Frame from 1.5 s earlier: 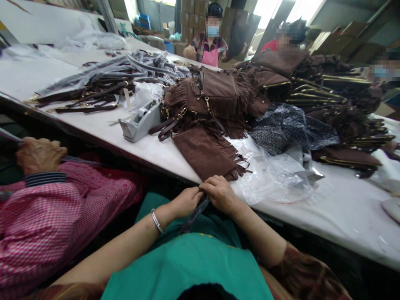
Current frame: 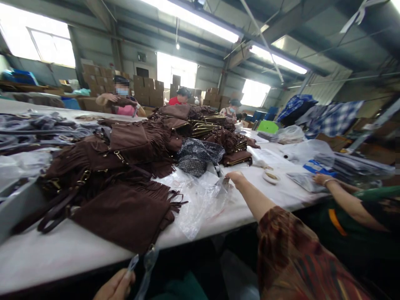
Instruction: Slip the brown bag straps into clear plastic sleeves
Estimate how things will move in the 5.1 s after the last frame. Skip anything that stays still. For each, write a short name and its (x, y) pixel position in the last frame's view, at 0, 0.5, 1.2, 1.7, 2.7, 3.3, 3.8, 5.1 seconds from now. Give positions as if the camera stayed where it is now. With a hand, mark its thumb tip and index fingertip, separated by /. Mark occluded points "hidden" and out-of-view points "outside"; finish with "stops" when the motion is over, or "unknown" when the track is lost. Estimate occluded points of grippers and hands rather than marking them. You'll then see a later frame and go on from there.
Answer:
brown fringed bag with wrist strap: (125, 215) (126, 214) (131, 219) (131, 217) (131, 218) (132, 221) (129, 217) (134, 220)
small clear plastic sleeve: (133, 264) (133, 265) (134, 270) (137, 270) (134, 278) (133, 279) (136, 292) (114, 287)
right hand: (225, 174)/(226, 176) (229, 186)/(229, 187) (136, 275)/(141, 284) (133, 273)/(142, 281) (137, 280)/(137, 283) (138, 281)/(140, 291) (133, 273)/(129, 277) (178, 282)/(163, 287)

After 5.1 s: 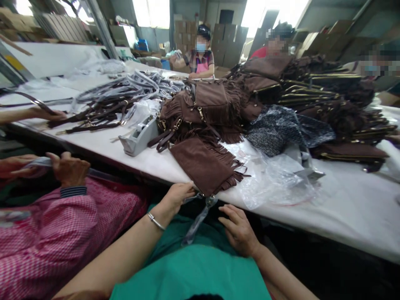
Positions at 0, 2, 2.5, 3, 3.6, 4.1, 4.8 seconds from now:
brown fringed bag with wrist strap: hidden (211, 98) (209, 101) (208, 105) (214, 152) (215, 149) (203, 140)
left hand: (195, 183)/(196, 187) (200, 97)/(196, 100) unknown

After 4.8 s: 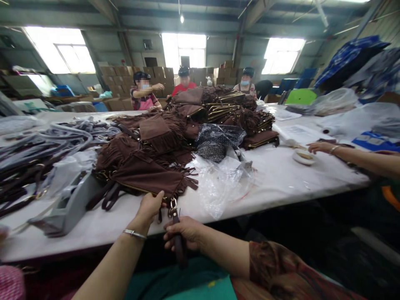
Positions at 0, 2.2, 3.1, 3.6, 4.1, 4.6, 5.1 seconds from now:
brown fringed bag with wrist strap: (153, 177) (152, 182) (150, 182) (157, 183) (155, 182) (154, 185) (151, 186)
clear plastic sleeve: hidden (220, 142) (192, 242) (193, 240) (194, 244) (196, 243) (195, 256)
left hand: (164, 192)/(164, 198) (190, 244)/(189, 254) (189, 241)/(191, 249) (191, 241)/(194, 247) (190, 242)/(193, 249) (187, 256)/(189, 254) (182, 231)/(184, 234)
right hand: (167, 233)/(165, 228) (222, 154)/(219, 149) (254, 171)/(250, 166) (253, 170)/(251, 168) (215, 213)/(220, 224) (194, 233)/(196, 236) (192, 247)/(191, 249)

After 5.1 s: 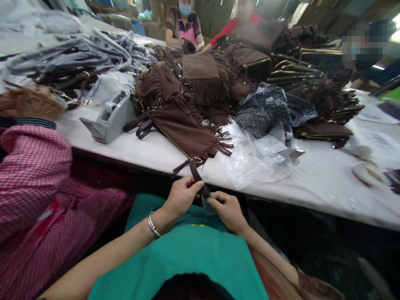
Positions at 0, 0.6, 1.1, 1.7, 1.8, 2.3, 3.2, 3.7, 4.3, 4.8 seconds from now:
clear plastic sleeve: (209, 207) (208, 206) (208, 207) (210, 209) (209, 209) (209, 205) (221, 202) (221, 206) (211, 201) (211, 197)
left hand: (205, 183)/(204, 186) (202, 179)/(201, 181) (205, 181)/(204, 184) (205, 187)/(206, 189) (207, 191)/(207, 192) (206, 173)/(200, 181) (205, 173)/(202, 180) (209, 178)/(209, 185) (206, 175)/(204, 184) (203, 173)/(205, 179)
right hand: (208, 199)/(206, 200) (208, 201)/(205, 201) (206, 203)/(205, 204) (207, 200)/(205, 197) (206, 199)/(203, 196) (206, 191)/(205, 196) (206, 171)/(207, 177) (205, 169)/(208, 177) (202, 164)/(205, 169) (204, 163)/(205, 167)

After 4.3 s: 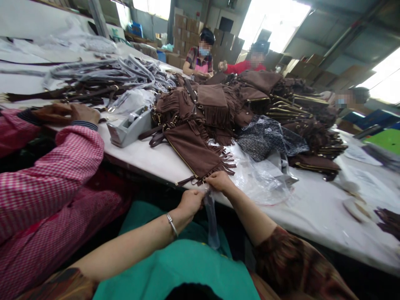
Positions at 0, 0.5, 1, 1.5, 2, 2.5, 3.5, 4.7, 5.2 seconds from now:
clear plastic sleeve: (211, 217) (211, 213) (208, 212) (211, 211) (183, 212) (179, 224) hidden (194, 198) (194, 199)
left hand: (209, 190)/(206, 199) (207, 187)/(207, 193) (214, 194)/(212, 196) (213, 184)/(212, 189) (203, 198)/(198, 201) (198, 208)/(193, 213) (191, 208)/(192, 216) (194, 203)/(188, 212) unknown
right hand: (206, 179)/(207, 184) (208, 178)/(208, 182) (214, 183)/(212, 185) (207, 231)/(205, 229) (218, 214)/(212, 211) (191, 202)/(190, 200) (191, 203)/(188, 203) (311, 173)/(307, 172) (295, 169)/(293, 173)

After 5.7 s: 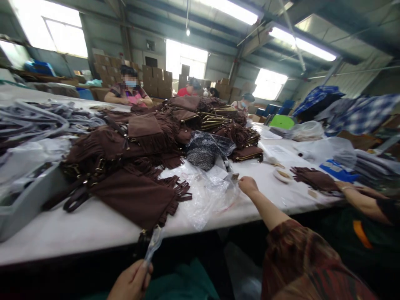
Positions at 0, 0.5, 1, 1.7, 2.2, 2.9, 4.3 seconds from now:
clear plastic sleeve: (150, 256) (149, 260) (152, 257) (151, 257) (132, 298) (146, 266) (166, 256)
right hand: (241, 182)/(239, 184) (155, 263)/(158, 275) (147, 267)/(156, 278) (152, 268)/(152, 274) (148, 259)/(149, 263) (157, 253)/(150, 260) (169, 227)/(168, 228)

